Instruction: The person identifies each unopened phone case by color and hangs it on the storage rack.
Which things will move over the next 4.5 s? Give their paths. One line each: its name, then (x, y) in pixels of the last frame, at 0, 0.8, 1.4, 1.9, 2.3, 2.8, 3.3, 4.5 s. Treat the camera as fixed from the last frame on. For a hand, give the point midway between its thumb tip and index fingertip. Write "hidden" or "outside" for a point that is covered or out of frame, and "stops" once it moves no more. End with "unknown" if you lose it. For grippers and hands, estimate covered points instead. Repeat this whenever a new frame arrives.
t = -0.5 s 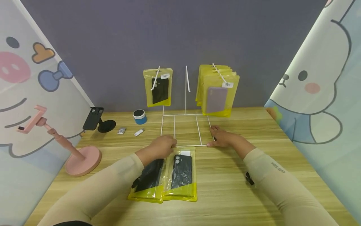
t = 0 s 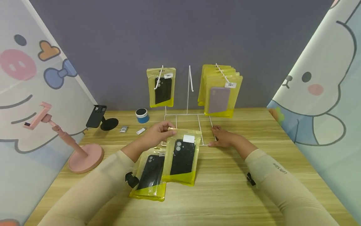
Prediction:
black phone case in yellow packet: (182, 157) (162, 112) (160, 103) (162, 95) (164, 92) (161, 90) stops
black phone case in yellow packet: (151, 174) (151, 174) (151, 174) (151, 174) (151, 174) (151, 174) (151, 174) (156, 150)
left hand: (174, 134) (143, 93) (146, 84) (149, 75) (150, 73) (140, 91) (150, 142) (147, 131)

